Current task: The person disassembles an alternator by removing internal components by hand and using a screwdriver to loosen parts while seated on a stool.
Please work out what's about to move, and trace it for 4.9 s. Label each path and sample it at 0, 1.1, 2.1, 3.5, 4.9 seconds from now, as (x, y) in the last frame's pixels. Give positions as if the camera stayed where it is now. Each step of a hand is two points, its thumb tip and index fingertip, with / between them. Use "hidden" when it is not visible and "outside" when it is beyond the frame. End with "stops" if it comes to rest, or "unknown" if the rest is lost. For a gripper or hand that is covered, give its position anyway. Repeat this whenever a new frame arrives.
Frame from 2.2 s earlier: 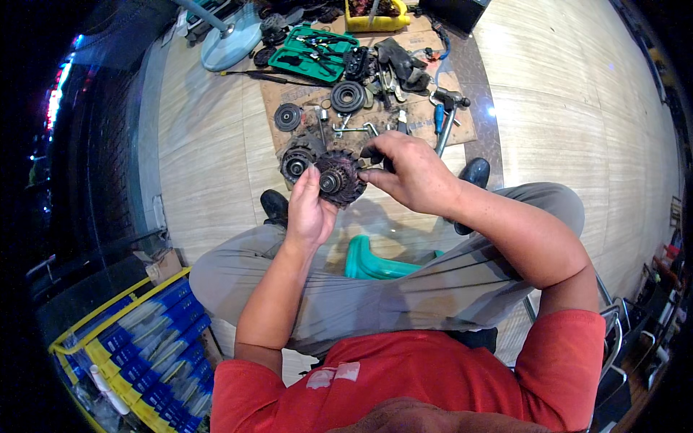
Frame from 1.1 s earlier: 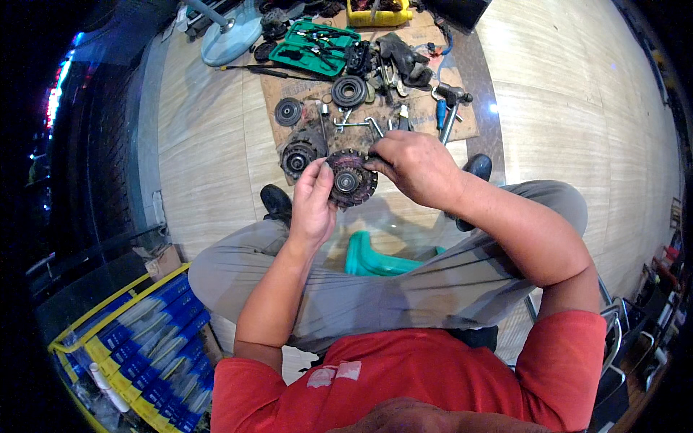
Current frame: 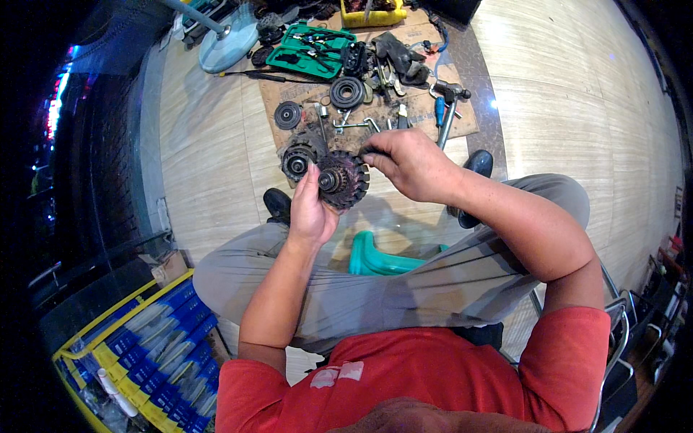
left hand: (307, 164)/(338, 156) (325, 169)/(339, 155) (308, 161)/(359, 161) (296, 168)/(358, 159) (325, 170)/(358, 161)
right hand: (370, 161)/(373, 157) (369, 158)/(368, 150) (367, 133)/(370, 147) (357, 165)/(354, 157) (364, 212)/(343, 144)

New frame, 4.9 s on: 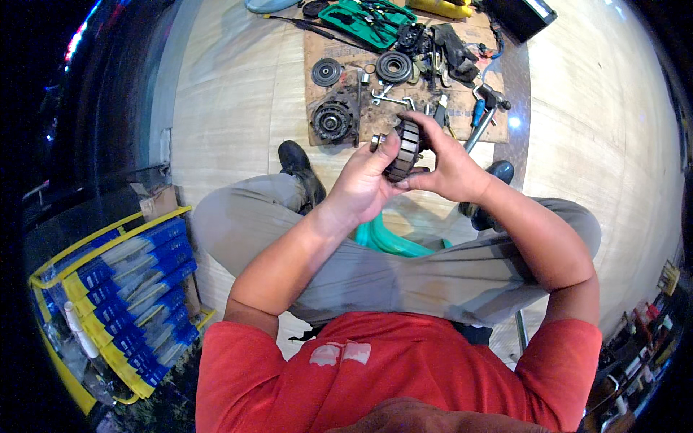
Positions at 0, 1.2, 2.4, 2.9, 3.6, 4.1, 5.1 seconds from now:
round motor rotor with dark red windings: (400, 149) (407, 136) (404, 129) (401, 130) (405, 136) (404, 140) (393, 135)
left hand: (384, 130)/(413, 132) (391, 148)/(397, 118) (398, 160)/(376, 113) (398, 159)/(377, 115) (369, 138)/(377, 117) (377, 140)/(392, 117) (379, 141)/(376, 118)
right hand: (405, 184)/(404, 111) (416, 180)/(407, 99) (415, 164)/(411, 96) (417, 163)/(411, 101) (427, 162)/(409, 103) (425, 168)/(406, 101) (409, 164)/(416, 152)

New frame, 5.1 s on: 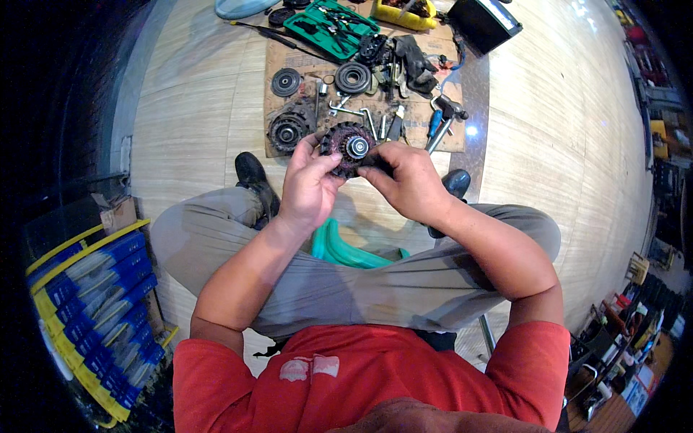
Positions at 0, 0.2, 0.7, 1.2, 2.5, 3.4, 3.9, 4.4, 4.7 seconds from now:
left hand: (334, 155)/(332, 131) (332, 155)/(328, 131) (325, 150)/(322, 128) (330, 149)/(324, 130) (334, 148)/(349, 147) (326, 148)/(332, 136) (335, 153)/(337, 139) (330, 152)/(335, 132) (329, 151)/(329, 133)
right hand: (364, 177)/(372, 165) (365, 180)/(371, 170) (362, 181)/(366, 162) (360, 174)/(368, 167) (363, 157)/(375, 152) (372, 153)/(374, 142) (366, 162)/(368, 152) (372, 152)/(373, 144) (371, 181)/(365, 156)

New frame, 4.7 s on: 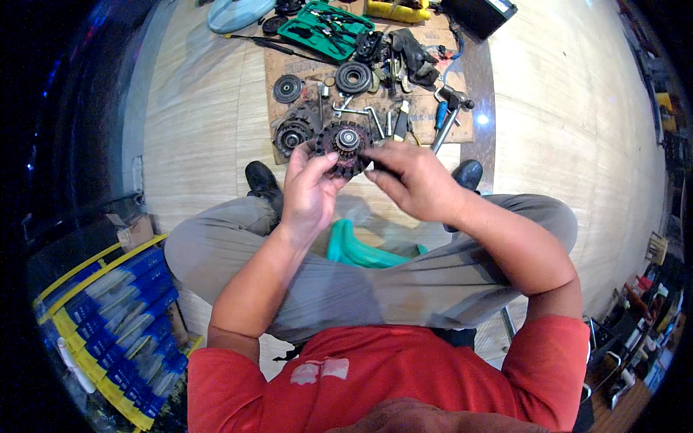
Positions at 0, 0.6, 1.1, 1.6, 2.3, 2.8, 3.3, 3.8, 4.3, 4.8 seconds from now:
round motor rotor with dark red windings: (345, 148) (346, 146) (348, 148) (352, 152) (351, 154) (350, 153) (347, 151) (361, 151) (356, 157) (354, 151)
left hand: (331, 154)/(329, 136) (327, 154)/(328, 131) (328, 158)/(329, 129) (335, 161)/(330, 134) (328, 160)/(332, 134) (323, 159)/(336, 133) (318, 150)/(338, 130) (319, 140)/(371, 153) (312, 142)/(369, 157) (316, 139)/(366, 147)
right hand: (374, 180)/(367, 156) (380, 180)/(377, 145) (379, 164)/(389, 161) (375, 168)/(391, 163) (373, 167)/(386, 167) (379, 154)/(387, 171) (385, 165)/(380, 124) (383, 162)/(378, 130) (377, 139)/(375, 149) (380, 137)/(371, 142)

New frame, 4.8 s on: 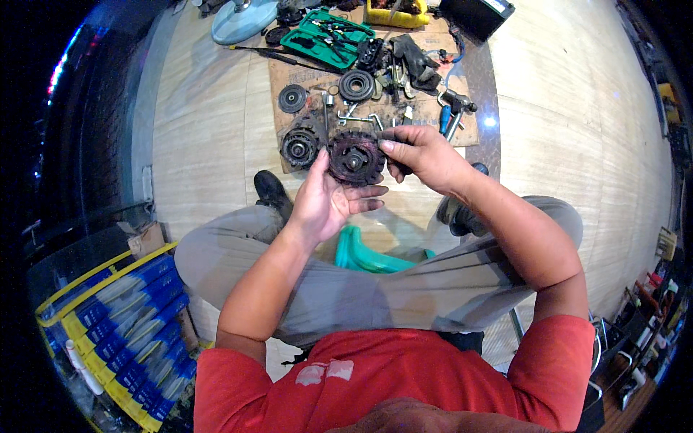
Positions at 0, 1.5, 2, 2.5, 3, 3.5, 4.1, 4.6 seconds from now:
left hand: (319, 148)/(368, 154) (316, 152)/(374, 153) (313, 153)/(367, 151) (312, 154)/(363, 149) (307, 156)/(361, 146) (297, 150)/(344, 135) (307, 150)/(349, 129) (309, 152)/(340, 127)
right hand: (380, 144)/(373, 149) (382, 161)/(368, 155) (380, 165)/(369, 149) (377, 168)/(375, 149) (376, 177)/(385, 159) (368, 195)/(372, 158) (370, 198)/(370, 162) (370, 190)/(370, 163)

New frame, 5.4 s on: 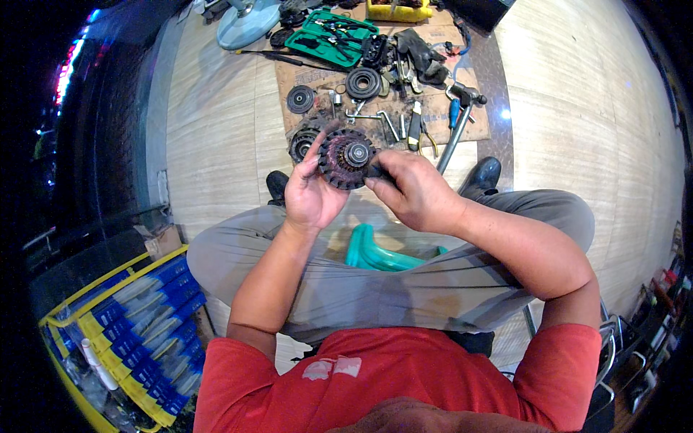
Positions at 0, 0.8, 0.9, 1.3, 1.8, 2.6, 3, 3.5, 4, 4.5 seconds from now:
round motor rotor with dark red windings: (348, 159) (351, 157) (353, 159) (358, 162) (363, 166) (363, 165) (369, 169) (369, 170) (364, 167) (364, 166)
left hand: (314, 157)/(338, 121) (325, 157)/(340, 122) (326, 158)/(342, 123) (333, 160)/(346, 127) (337, 160)/(352, 130) (336, 160)/(352, 133) (343, 163)/(360, 138) (342, 164)/(358, 136) unknown
right hand: (372, 186)/(378, 174) (381, 173)/(390, 161) (382, 174)/(390, 163) (387, 177)/(390, 170) (390, 174)/(391, 166) (388, 179)/(390, 172) (388, 177)/(386, 167) (391, 178)/(388, 170) (383, 179)/(381, 161) (384, 177)/(383, 162)

